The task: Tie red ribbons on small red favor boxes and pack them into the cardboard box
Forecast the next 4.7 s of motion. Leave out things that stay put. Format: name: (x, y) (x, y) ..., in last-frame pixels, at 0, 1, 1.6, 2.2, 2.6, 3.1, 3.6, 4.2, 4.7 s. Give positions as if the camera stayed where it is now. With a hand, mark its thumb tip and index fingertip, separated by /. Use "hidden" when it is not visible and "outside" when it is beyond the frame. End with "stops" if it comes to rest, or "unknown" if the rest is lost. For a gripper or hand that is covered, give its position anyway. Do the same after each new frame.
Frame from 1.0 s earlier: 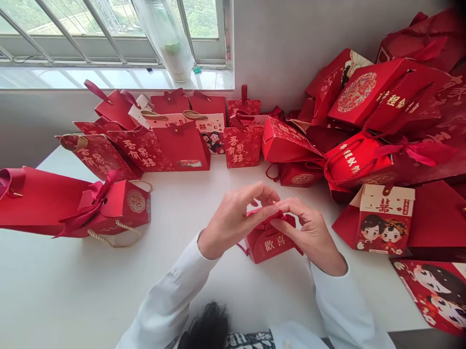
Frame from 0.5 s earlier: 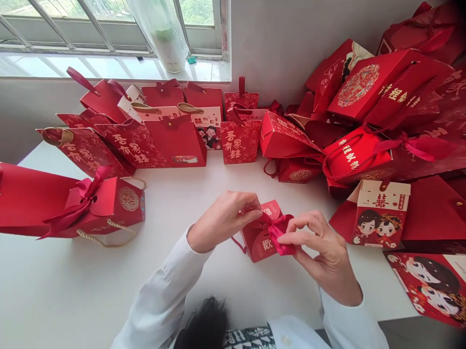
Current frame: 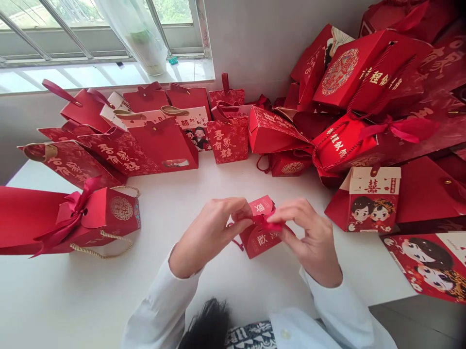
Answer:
small red favor box with ribbon bow: (260, 229) (255, 233) (256, 232) (258, 236) (256, 237) (259, 238) (259, 241) (260, 241) (259, 235)
left hand: (249, 220)/(248, 227) (244, 221)/(237, 224) (249, 217)/(245, 233) (250, 220)/(253, 231) (249, 223)/(255, 227) (258, 224)/(255, 234) (261, 222)/(249, 236) (262, 234)/(264, 231) (253, 219)/(258, 223)
right hand: (274, 221)/(269, 224) (251, 200)/(252, 201) (283, 230)/(279, 231) (264, 200)/(261, 203) (283, 223)/(285, 225) (271, 233)/(274, 239) (272, 239)/(268, 232) (259, 228)/(260, 210) (270, 225)/(267, 228)

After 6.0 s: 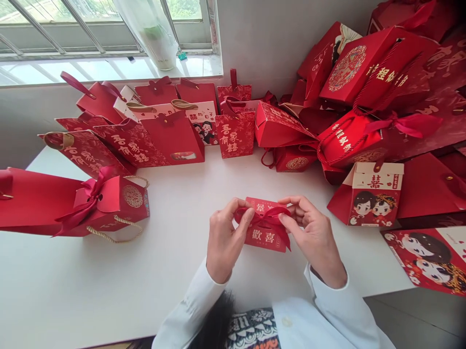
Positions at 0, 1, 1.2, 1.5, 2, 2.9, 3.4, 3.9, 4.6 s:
left hand: (253, 208)/(253, 216) (254, 213)/(249, 202) (257, 226)/(248, 202) (250, 217)/(247, 202) (253, 230)/(245, 234) (250, 240)/(244, 258) (250, 249)/(241, 260) (274, 210)/(276, 217) (262, 203)/(265, 209)
right hand: (281, 213)/(279, 206) (282, 209)/(282, 200) (272, 217)/(275, 198) (258, 219)/(255, 211) (262, 215)/(261, 219) (262, 213)/(261, 219) (268, 208)/(263, 207) (290, 222)/(286, 214) (281, 266)/(278, 278)

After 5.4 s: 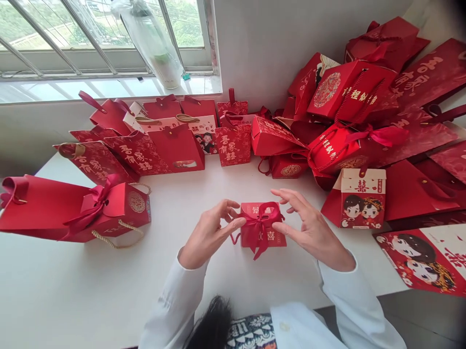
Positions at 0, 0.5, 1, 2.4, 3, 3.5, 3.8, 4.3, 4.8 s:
left hand: (244, 213)/(242, 211) (245, 212)/(244, 222) (243, 208)/(241, 218) (246, 241)/(238, 217) (254, 245)/(242, 251) (251, 245)/(249, 257) (256, 252)/(254, 263) (243, 233)/(236, 215) (245, 219)/(248, 223)
right hand: (276, 219)/(271, 193) (266, 226)/(277, 217) (268, 219)/(267, 228) (268, 223)/(272, 234) (259, 222)/(257, 223) (259, 223)/(261, 229) (261, 224)/(261, 231) (281, 223)/(281, 205) (289, 212)/(286, 210)

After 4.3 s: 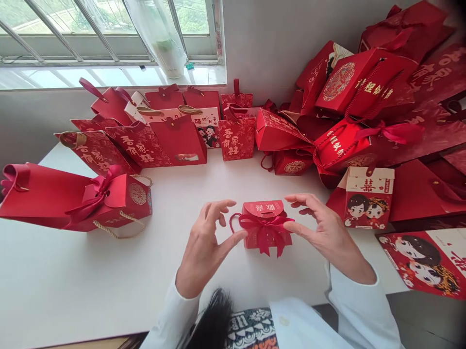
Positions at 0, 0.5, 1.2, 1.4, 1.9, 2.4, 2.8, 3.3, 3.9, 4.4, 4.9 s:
left hand: (244, 229)/(237, 211) (246, 215)/(249, 219) (253, 213)/(256, 217) (268, 230)/(264, 223) (258, 223)/(262, 227) (258, 228)/(259, 231) (264, 231)/(258, 231) (258, 230)/(258, 233) (257, 231)/(258, 234) (259, 228)/(260, 234) (256, 227)/(263, 231)
right hand: (283, 220)/(284, 202) (292, 209)/(289, 207) (284, 225)/(280, 215) (276, 233)/(275, 217) (280, 227)/(279, 228) (277, 234)/(272, 236) (267, 247)/(262, 236) (277, 212)/(272, 208) (274, 216)/(271, 222) (273, 218)/(274, 228) (274, 217)/(272, 227)

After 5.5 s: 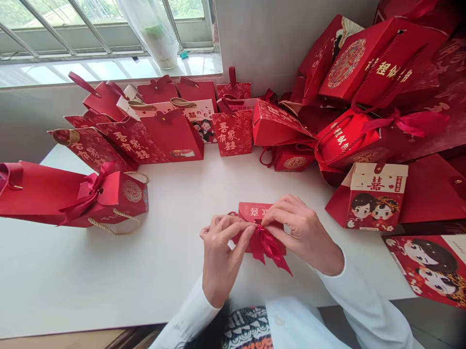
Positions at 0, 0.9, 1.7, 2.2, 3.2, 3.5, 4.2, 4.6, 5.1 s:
small red favor box with ribbon bow: (261, 228) (260, 228) (254, 225) (246, 238) (245, 242) (247, 240) stops
left hand: (252, 227)/(257, 232) (252, 221)/(253, 230) (249, 210)/(247, 218) (238, 229)/(233, 234) (235, 225)/(225, 224) (237, 233)/(231, 235) (267, 225)/(258, 229) (259, 214)/(253, 225) (257, 215)/(255, 218)
right hand: (268, 220)/(265, 230) (269, 220)/(264, 223) (267, 223)/(263, 231) (259, 240)/(255, 239) (272, 243)/(274, 225) (276, 242)/(278, 241) (278, 213)/(275, 216) (278, 235)/(277, 227) (265, 265)/(268, 273)

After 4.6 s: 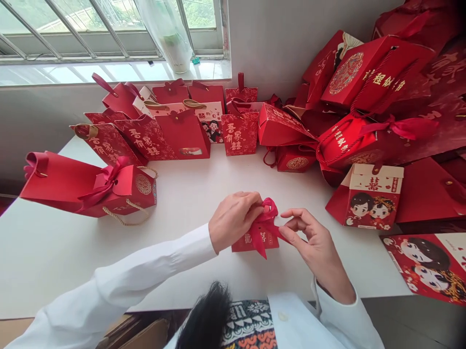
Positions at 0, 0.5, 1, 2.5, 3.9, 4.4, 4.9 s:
small red favor box with ribbon bow: (256, 229) (254, 230) (254, 229) (257, 230) outside outside hidden
left hand: (263, 206)/(258, 217) (261, 208)/(259, 211) (249, 196)/(256, 198) (251, 253)/(261, 201) outside outside outside
right hand: (281, 226)/(280, 219) (270, 251)/(272, 258) (277, 266)/(274, 272) (291, 213)/(284, 209) unknown

